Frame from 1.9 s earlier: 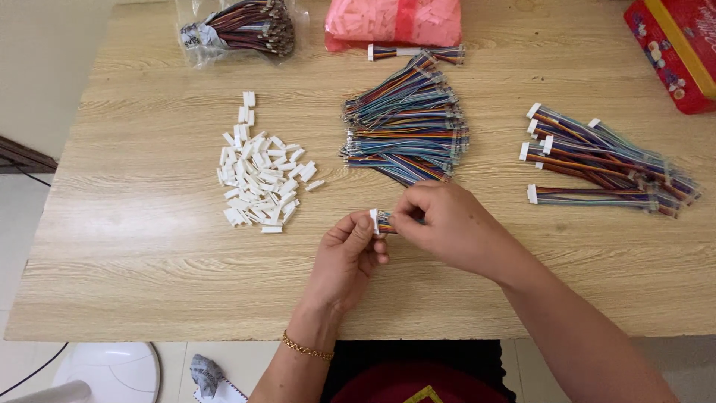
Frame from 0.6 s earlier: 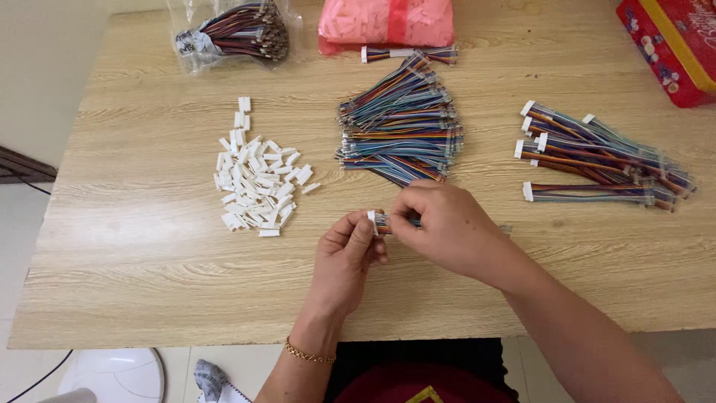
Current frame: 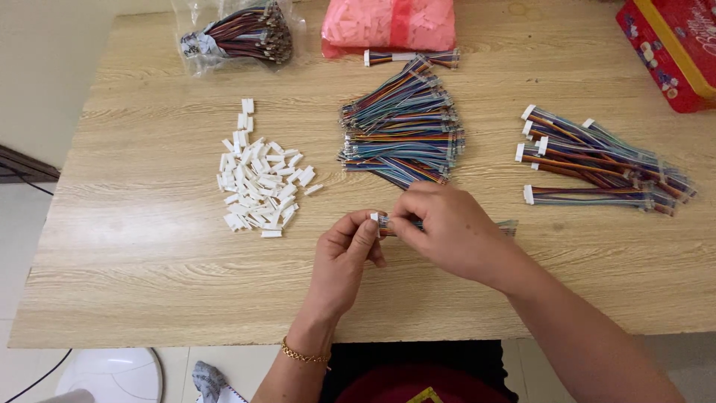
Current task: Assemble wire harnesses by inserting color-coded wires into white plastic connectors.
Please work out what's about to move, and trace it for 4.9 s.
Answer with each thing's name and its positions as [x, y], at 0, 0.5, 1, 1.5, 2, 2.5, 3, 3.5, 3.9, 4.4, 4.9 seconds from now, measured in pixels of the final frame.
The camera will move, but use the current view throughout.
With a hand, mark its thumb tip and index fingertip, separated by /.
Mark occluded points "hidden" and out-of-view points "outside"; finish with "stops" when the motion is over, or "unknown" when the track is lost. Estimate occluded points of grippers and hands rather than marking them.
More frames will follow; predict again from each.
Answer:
multicolored wire harness with white connector: [441, 226] [441, 227] [439, 225] [435, 230] [443, 229] [437, 232] [447, 225] [448, 217] [495, 171] hidden hidden
left hand: [372, 222]/[384, 219] [372, 223]/[386, 220] [375, 226]/[385, 224] [375, 227]/[385, 224] [380, 229]/[388, 224] [380, 223]/[389, 218] [386, 224]/[390, 218] [386, 216]/[392, 212] [388, 218]/[388, 195] [380, 222]/[383, 204] [387, 222]/[391, 206]
right hand: [395, 226]/[401, 223] [392, 224]/[401, 219] [395, 225]/[403, 221] [393, 233]/[399, 229] [391, 232]/[398, 226] [395, 228]/[397, 229] [394, 222]/[395, 217] [393, 217]/[400, 215] [450, 174]/[454, 174] [426, 72]/[432, 68] [402, 77]/[413, 79]

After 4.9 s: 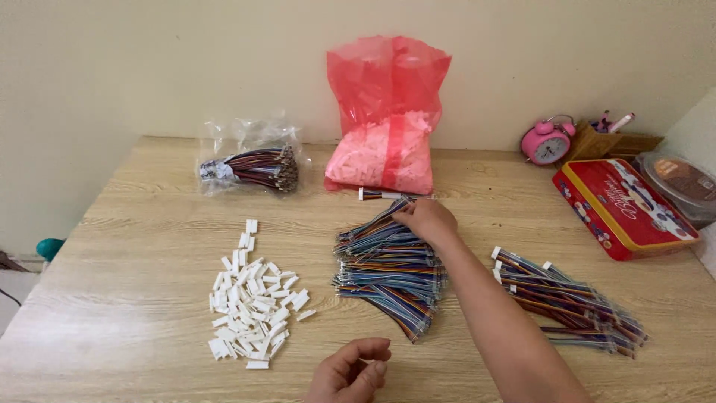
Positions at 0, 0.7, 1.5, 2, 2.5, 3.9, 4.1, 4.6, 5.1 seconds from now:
bunch of multicolored wires: [380, 222] [380, 239] [447, 241] [363, 324] [360, 333] [400, 345] [411, 355] [427, 355] [425, 359]
left hand: [381, 366]/[384, 346] [376, 383]/[382, 365] [414, 358]/[416, 335] [406, 349]/[414, 341] [386, 339]/[400, 345] [356, 328]/[364, 325] [367, 334]/[374, 334] [375, 343]/[381, 339] [365, 345]/[378, 340]
right hand: [396, 216]/[405, 217] [409, 243]/[402, 229] [479, 259]/[482, 250] [425, 331]/[415, 325] [419, 345]/[413, 337] [423, 344]/[428, 319] [381, 349]/[377, 333] [387, 347]/[378, 344] [385, 355]/[377, 350]

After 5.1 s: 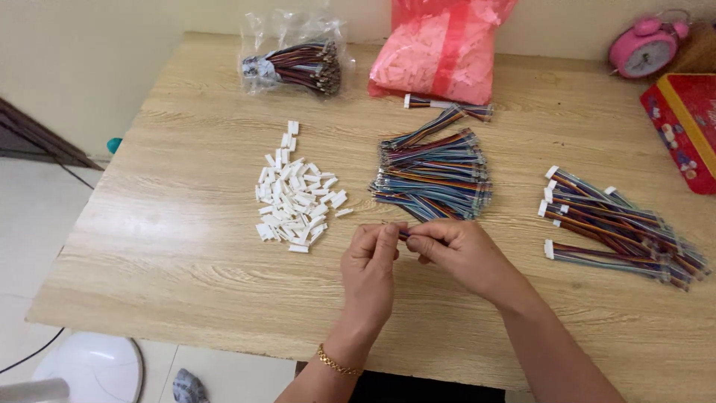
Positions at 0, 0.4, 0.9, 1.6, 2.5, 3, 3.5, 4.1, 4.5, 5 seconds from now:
bunch of multicolored wires: [450, 247] [448, 249] [462, 248] [463, 249] [464, 260] [470, 261] stops
white plastic connector: [343, 212] [343, 212] hidden hidden [392, 239] [396, 240] stops
left hand: [393, 228]/[406, 227] [391, 231]/[402, 230] [387, 218]/[388, 211] [374, 226]/[368, 227] [389, 245]/[392, 226] [388, 240]/[396, 225] [390, 242]/[398, 227] stops
right hand: [412, 242]/[404, 240] [406, 242]/[400, 242] [421, 234]/[416, 236] [423, 235]/[421, 241] [423, 251]/[424, 258] stops

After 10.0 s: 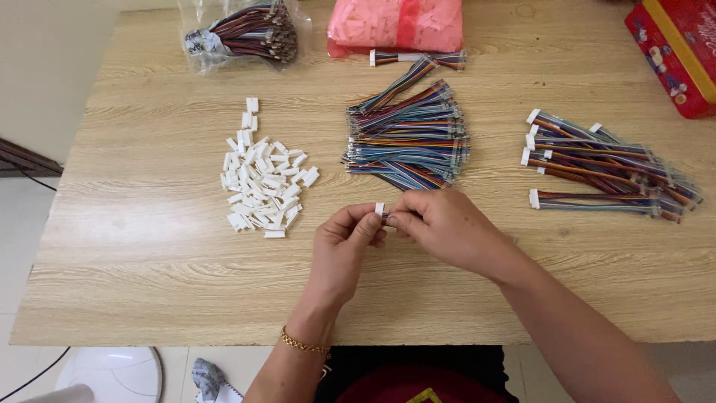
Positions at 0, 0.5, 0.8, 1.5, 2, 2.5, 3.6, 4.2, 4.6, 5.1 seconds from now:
bunch of multicolored wires: [450, 229] [449, 227] [446, 229] [446, 226] [398, 193] [391, 186] [362, 192] [355, 192] [381, 193] [417, 201]
white plastic connector: [379, 212] [375, 213] [373, 213] [370, 212] [331, 192] hidden hidden hidden hidden hidden
left hand: [376, 216]/[382, 210] [372, 218]/[379, 213] [370, 221]/[377, 216] [367, 218]/[374, 212] [327, 198]/[332, 192] [343, 194]/[342, 180] [410, 203]/[401, 188] [376, 191]/[385, 195] [314, 184]/[325, 183] [364, 191]/[373, 192]
right hand: [391, 219]/[394, 219] [391, 225]/[392, 224] [386, 224]/[392, 225] [381, 222]/[386, 225] [435, 201]/[434, 206] [424, 187]/[420, 191] [410, 194]/[405, 199] [407, 194]/[404, 198] [445, 189]/[438, 194] [382, 196]/[377, 195]

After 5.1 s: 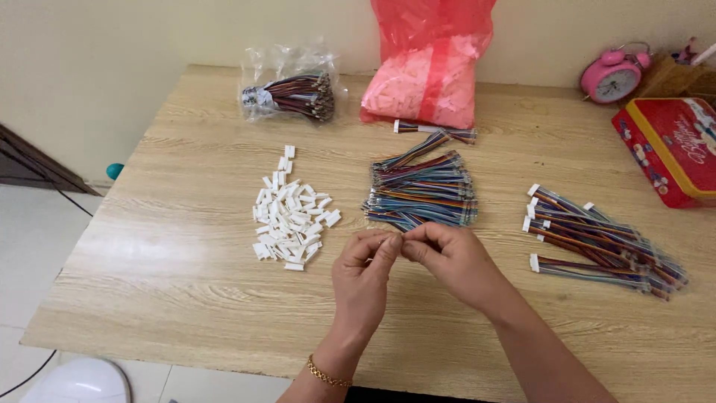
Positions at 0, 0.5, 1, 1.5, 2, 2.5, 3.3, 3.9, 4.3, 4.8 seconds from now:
bunch of multicolored wires: [439, 253] [445, 260] [449, 261] [447, 267] [455, 271] stops
left hand: [394, 238]/[400, 240] [388, 241]/[393, 243] [389, 245]/[394, 245] [384, 246]/[391, 247] [392, 256]/[397, 257] stops
right hand: [406, 245]/[401, 243] [409, 250]/[406, 251] [409, 249]/[407, 249] [416, 253]/[414, 256] [416, 264]/[417, 265] [418, 260]/[422, 261] stops

